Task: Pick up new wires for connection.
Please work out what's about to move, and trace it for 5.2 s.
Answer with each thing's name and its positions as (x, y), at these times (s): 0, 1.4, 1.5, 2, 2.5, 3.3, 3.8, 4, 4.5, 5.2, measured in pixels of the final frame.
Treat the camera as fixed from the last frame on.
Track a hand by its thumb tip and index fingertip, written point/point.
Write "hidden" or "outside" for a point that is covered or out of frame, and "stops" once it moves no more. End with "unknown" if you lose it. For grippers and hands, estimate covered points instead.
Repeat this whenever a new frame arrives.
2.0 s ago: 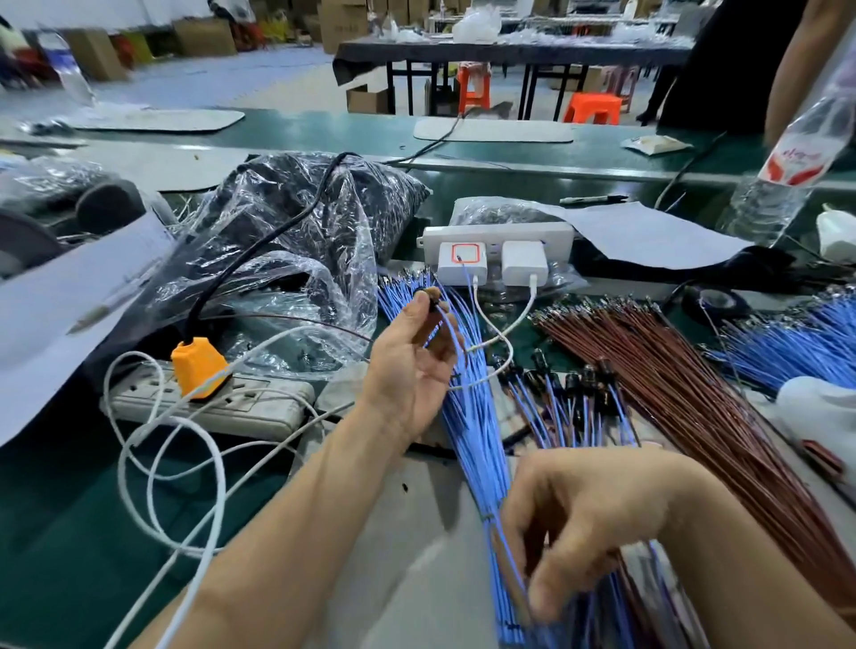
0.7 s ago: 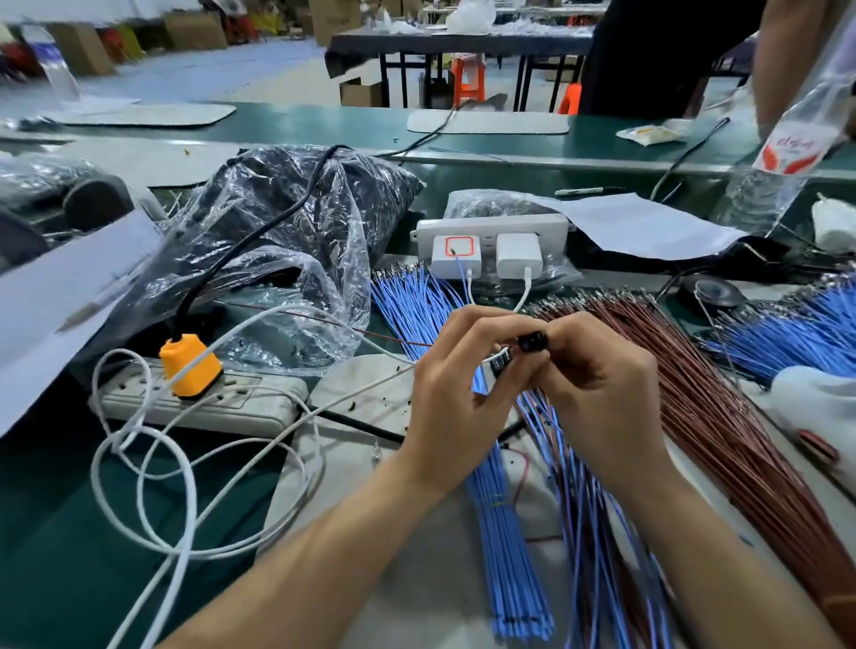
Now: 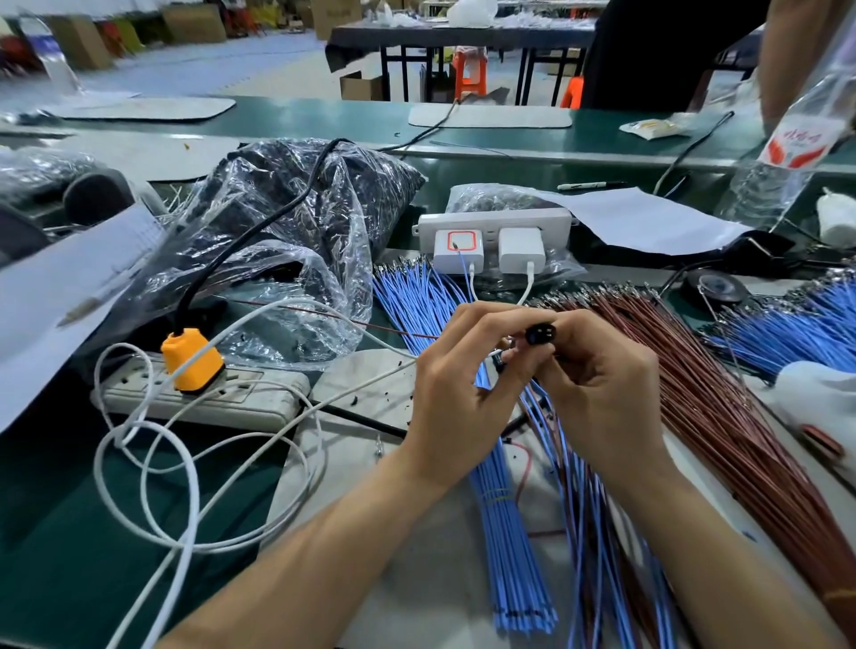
small black socket connector: (539, 333) (457, 295) (466, 299) (485, 315) (515, 336) (529, 354) (526, 359) (526, 358) (529, 338) (536, 336)
single blue wire: (530, 399) (527, 399) (532, 402) (551, 406) (562, 409) (553, 397) (563, 398) (567, 398) hidden hidden
single brown wire: (381, 328) (334, 310) (341, 311) (352, 311) (376, 318) (370, 323) (373, 322) (377, 321) stops
tiny clear bulb: hidden hidden hidden (505, 306) (539, 332) (542, 342) (544, 349) (545, 347) (565, 318) (568, 333)
left hand: (539, 339)/(539, 313) (463, 301)/(468, 295) (475, 305)/(478, 296) (495, 321)/(492, 300) (525, 350)/(527, 325) (535, 363)/(534, 342) (530, 367)/(531, 348) (531, 368)/(531, 350) (527, 346)/(541, 324) (536, 346)/(548, 310)
right hand: (529, 341)/(529, 345) (496, 309)/(491, 302) (505, 311)/(488, 309) (519, 306)/(506, 295) (554, 328)/(546, 318) (554, 345)/(540, 340) (549, 338)/(542, 333) (549, 345)/(544, 339) (583, 320)/(575, 307) (573, 338)/(582, 330)

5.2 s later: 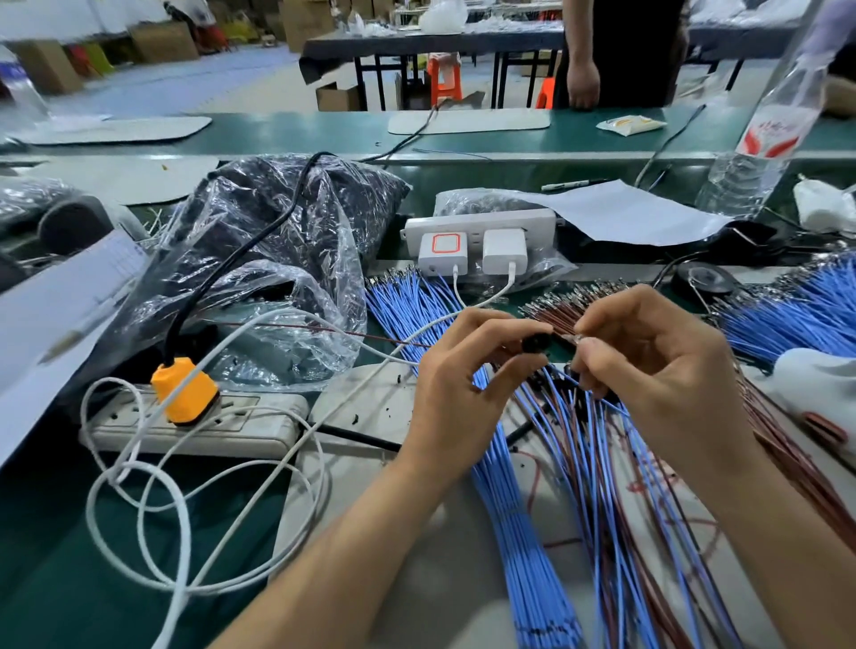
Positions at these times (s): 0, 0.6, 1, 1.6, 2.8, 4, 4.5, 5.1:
small black socket connector: (536, 343) (534, 340) (540, 351) (545, 367) (547, 377) (543, 360) stops
single blue wire: hidden hidden (572, 403) (581, 420) (589, 429) (586, 445) (587, 447) (581, 450)
tiny clear bulb: (570, 339) (570, 332) (565, 346) (568, 358) (570, 370) (553, 354) (558, 358) hidden
left hand: (537, 352)/(547, 316) (540, 353)/(545, 322) (544, 360)/(555, 327) (553, 373)/(553, 344) (559, 381)/(560, 361) (538, 365)/(549, 361) (544, 373)/(554, 365) (549, 370)/(551, 365)
right hand: (575, 343)/(584, 334) (579, 332)/(587, 319) (567, 344)/(567, 336) (573, 359)/(572, 354) (568, 363)/(575, 366) (564, 360)/(565, 362) (568, 361)/(570, 366) (554, 370)/(566, 371)

